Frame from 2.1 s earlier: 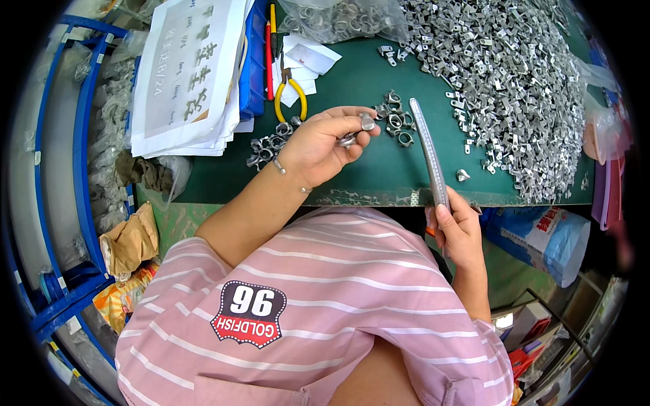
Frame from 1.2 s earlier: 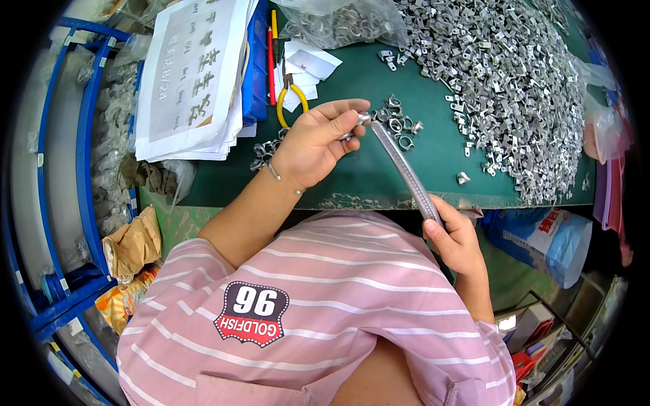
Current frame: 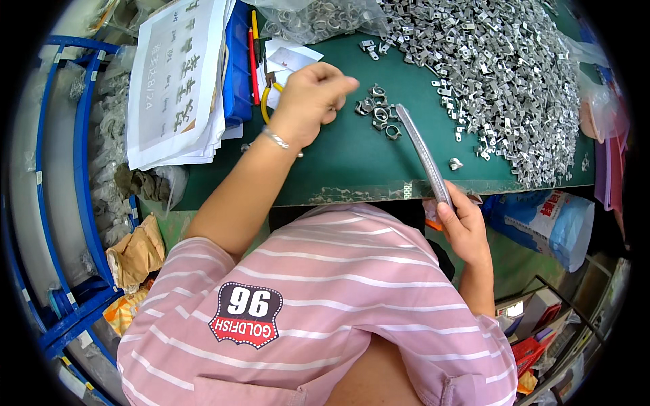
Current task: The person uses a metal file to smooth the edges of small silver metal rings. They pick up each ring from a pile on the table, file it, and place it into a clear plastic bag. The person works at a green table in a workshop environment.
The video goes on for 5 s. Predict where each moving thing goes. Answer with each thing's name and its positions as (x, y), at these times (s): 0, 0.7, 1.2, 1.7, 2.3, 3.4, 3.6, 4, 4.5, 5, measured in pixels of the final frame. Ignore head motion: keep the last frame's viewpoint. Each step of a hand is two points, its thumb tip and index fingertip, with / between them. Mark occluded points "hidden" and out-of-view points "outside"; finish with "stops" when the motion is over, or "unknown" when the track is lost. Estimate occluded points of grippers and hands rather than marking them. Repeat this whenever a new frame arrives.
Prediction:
long tapered metal rod (file / ring mandrel): (428, 160) (425, 157) (422, 155) (401, 162) (401, 162) (423, 154) (422, 154) (418, 156) (418, 154) (430, 147)
handful of silver rings: hidden hidden (339, 125) (345, 128) (340, 127) (349, 116) (349, 117) (348, 119) (315, 108) (281, 119)
silver ring: (364, 107) (362, 104) (364, 95) (376, 123) (360, 103) hidden hidden hidden hidden hidden
silver ring: hidden hidden hidden hidden hidden (373, 115) (377, 117) (377, 117) (348, 106) (295, 142)
left hand: (351, 86)/(349, 83) (363, 109)/(360, 103) (347, 91)/(360, 97) (364, 119)/(367, 100) (358, 119)/(364, 106) (378, 128)/(371, 108) (375, 134)/(369, 106) (373, 133)/(364, 108) (345, 120)/(341, 97) (305, 124)/(304, 114)
right hand: (439, 204)/(436, 182) (436, 202)/(432, 179) (435, 202)/(430, 179) (421, 210)/(416, 186) (426, 211)/(418, 188) (434, 201)/(428, 179) (434, 200)/(427, 178) (431, 203)/(425, 181) (433, 204)/(426, 180) (440, 195)/(432, 172)

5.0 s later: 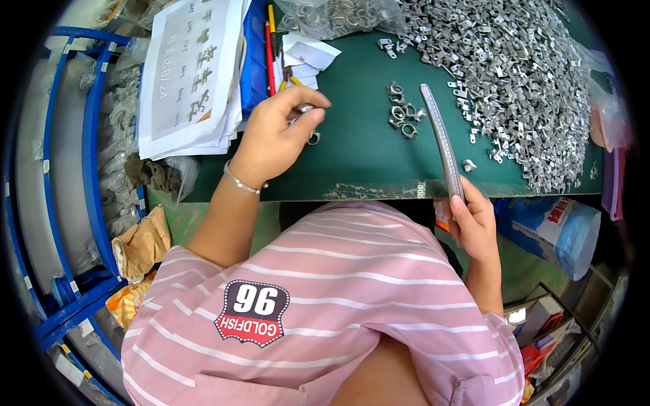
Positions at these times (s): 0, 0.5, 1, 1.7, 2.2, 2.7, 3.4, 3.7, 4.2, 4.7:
long tapered metal rod (file / ring mandrel): (446, 148) (453, 154) (435, 156) (428, 159) (405, 157) (419, 157) (448, 159) (438, 159) (426, 165) (416, 165)
handful of silver rings: (300, 113) (330, 121) (360, 131) (354, 125) (368, 143) (379, 117) (371, 114) (358, 127) stops
silver ring: (398, 113) (392, 110) (387, 110) (374, 105) (394, 136) (402, 120) hidden hidden hidden hidden
silver ring: hidden hidden hidden hidden hidden hidden (397, 115) (382, 105) (384, 111) (381, 113)
left hand: (323, 118)/(323, 109) (389, 114)/(389, 106) (378, 99)/(389, 102) (363, 90)/(382, 97) (387, 129)/(395, 129) (398, 113)/(401, 113) (392, 122)/(394, 118) (364, 91)/(383, 104) (366, 99)/(378, 105) (371, 110)/(379, 102)
right hand: (454, 197)/(447, 174) (457, 202)/(451, 178) (444, 203)/(438, 181) (440, 209)/(434, 187) (428, 207)/(418, 183) (443, 208)/(433, 183) (459, 206)/(452, 183) (451, 208)/(444, 183) (442, 213)/(435, 190) (438, 214)/(431, 188)

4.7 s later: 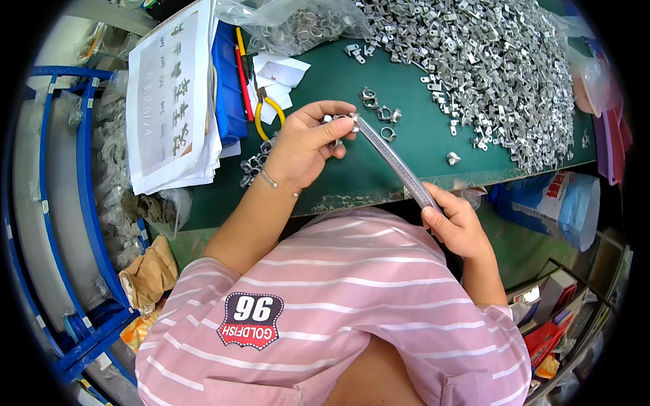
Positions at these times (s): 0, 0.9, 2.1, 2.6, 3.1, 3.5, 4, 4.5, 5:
long tapered metal rod (file / ring mandrel): (398, 166) (389, 163) (372, 142) (369, 146) (367, 142) (366, 140) (375, 147) (372, 158) (364, 147)
clear plastic bag of small metal parts: hidden (51, 178) (51, 178) (114, 59) (123, 59) (102, 72) (112, 16) hidden outside
handful of silver rings: (334, 137) (330, 139) (324, 119) (333, 128) (339, 124) (338, 122) (329, 122) (323, 128) (319, 121)
silver ring: (353, 122) (361, 140) hidden hidden hidden hidden hidden hidden hidden
left hand: (343, 121)/(351, 110) (357, 149)/(359, 137) (340, 108)/(334, 105) (346, 116)/(337, 109) (353, 115)/(345, 112) (352, 112)/(345, 109) (346, 115)/(339, 113) (343, 117)/(337, 114) (337, 111)/(335, 104)
right hand: (426, 212)/(417, 187) (420, 203)/(414, 174) outside outside (147, 1)/(160, 4) (125, 0)/(135, 4) unknown

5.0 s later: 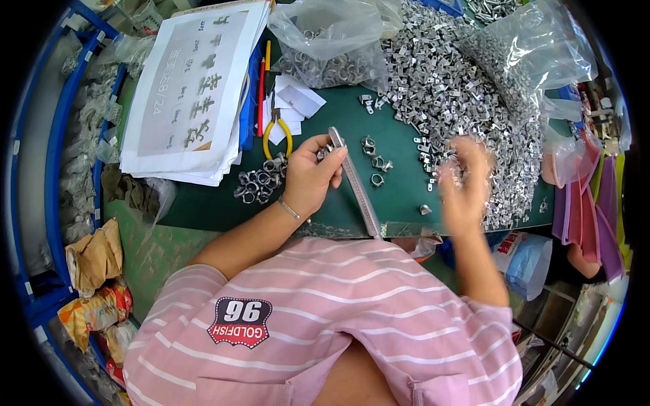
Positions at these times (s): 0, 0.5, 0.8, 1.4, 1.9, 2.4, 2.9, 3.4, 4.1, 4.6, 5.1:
long tapered metal rod (file / ring mandrel): (357, 186) (376, 184) (371, 181) (367, 189) (372, 181) (401, 186) (408, 187) (421, 188) (414, 193) (392, 197) (380, 202)
handful of silver rings: (324, 153) (326, 163) (322, 151) (318, 167) (334, 166) (321, 135) (332, 126) hidden hidden hidden hidden
silver ring: hidden (356, 143) (352, 148) (352, 166) (366, 164) (326, 107) (344, 110) hidden hidden hidden hidden
silver ring: hidden hidden hidden (371, 143) (371, 143) (371, 143) (371, 143) (371, 143) (372, 142) (368, 146) (373, 186)
left hand: (343, 149)/(341, 142) (340, 137)/(349, 135) (343, 154)/(348, 143) (345, 174)/(344, 171) (362, 168)/(362, 168) (314, 102)/(340, 109) (315, 95)/(345, 96) (336, 3)/outside (362, 138)/(369, 130) (360, 150)/(366, 128) (369, 182)/(376, 172)
right hand: (440, 168)/(456, 139) (385, 211)/(373, 194) (386, 216)/(377, 200) (389, 226)/(383, 204) (389, 220)/(385, 197) (412, 220)/(404, 201) (415, 219)/(407, 202) (426, 217)/(416, 202) (418, 222)/(408, 207) (403, 233)/(399, 215) (395, 234)/(385, 217)

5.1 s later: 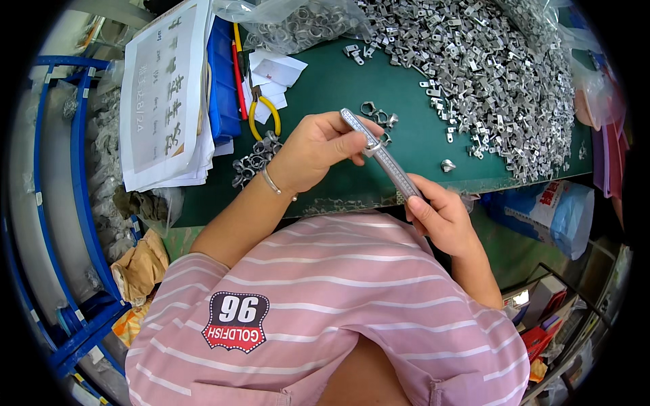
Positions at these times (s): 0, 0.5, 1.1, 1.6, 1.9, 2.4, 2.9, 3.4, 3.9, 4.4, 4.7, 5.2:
long tapered metal rod (file / ring mandrel): (390, 164) (385, 170) (432, 151) (412, 157) (408, 157) (408, 159) (415, 159) (443, 152) (419, 157) (391, 161) (389, 163) (476, 158)
silver ring: (368, 108) (368, 108) (368, 108) (362, 110) (363, 116) (355, 108) (359, 125) (357, 138) (356, 149) stops
silver ring: (381, 117) (381, 117) (381, 117) (381, 117) (381, 117) (381, 117) (381, 117) (384, 113) (364, 109) (366, 136) (375, 148) (368, 114)
left hand: (368, 144)/(377, 131) (374, 166)/(377, 148) (368, 109)/(373, 97) (364, 120)/(368, 99) (365, 130)/(363, 101) (339, 101)/(355, 103) (356, 135)/(354, 124) (381, 119)/(382, 113) (354, 114)/(365, 92) (366, 152)/(372, 132) (372, 160)/(377, 138) (383, 126)/(389, 118)
right hand: (411, 201)/(400, 181) (409, 203)/(398, 183) (444, 188)/(438, 168) (427, 193)/(419, 173) (424, 196)/(417, 176) (424, 198)/(416, 177) (429, 194)/(423, 175) (450, 190)/(443, 170) (433, 200)/(425, 177) (418, 200)/(409, 175) (416, 201)/(403, 180) (476, 187)/(468, 167)

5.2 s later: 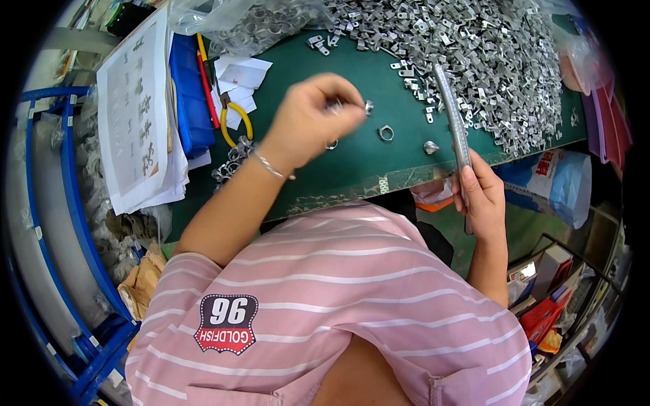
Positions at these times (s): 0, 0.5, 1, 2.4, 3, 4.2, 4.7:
long tapered metal rod (file / ring mandrel): (459, 136) (431, 135) (408, 138) (371, 158) (426, 135) hidden (382, 142)
silver ring: (335, 106) (337, 129) (314, 133) (317, 145) hidden (302, 132) (297, 124)
silver ring: (386, 133) (364, 108) (341, 105) (353, 144) hidden hidden hidden
silver ring: (368, 107) (368, 107) (368, 107) (368, 107) (365, 113) (314, 101) (320, 97)
left hand: (354, 115)/(359, 106) (354, 99)/(366, 97) (321, 91)/(340, 93) (352, 160)/(354, 136) (359, 107)/(368, 96) (308, 102)/(323, 84) (303, 89)/(311, 86)
right hand: (462, 167)/(452, 146) (443, 171)/(433, 150) (425, 178)/(415, 156) (402, 190)/(390, 165) (440, 171)/(431, 149) unknown

